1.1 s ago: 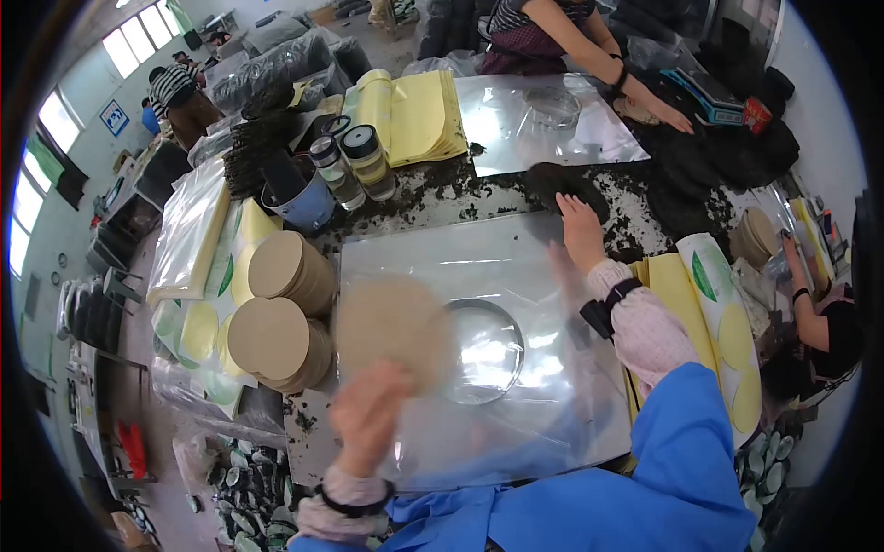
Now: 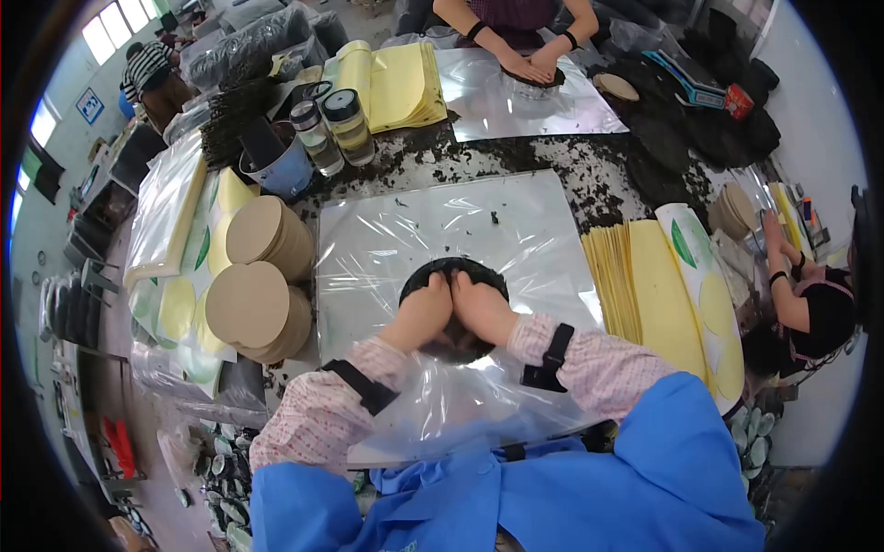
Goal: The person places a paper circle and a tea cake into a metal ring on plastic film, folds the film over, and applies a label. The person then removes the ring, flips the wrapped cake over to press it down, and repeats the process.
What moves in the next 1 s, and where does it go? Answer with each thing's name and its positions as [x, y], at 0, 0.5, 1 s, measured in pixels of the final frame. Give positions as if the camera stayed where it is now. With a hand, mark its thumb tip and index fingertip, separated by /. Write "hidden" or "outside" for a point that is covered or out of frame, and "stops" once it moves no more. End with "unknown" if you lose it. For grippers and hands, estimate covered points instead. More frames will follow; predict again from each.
left hand: [445, 308]/[442, 284] [429, 439]/[425, 427] [469, 343]/[449, 349]
right hand: [459, 318]/[460, 282] [564, 419]/[571, 412] [508, 345]/[541, 292]

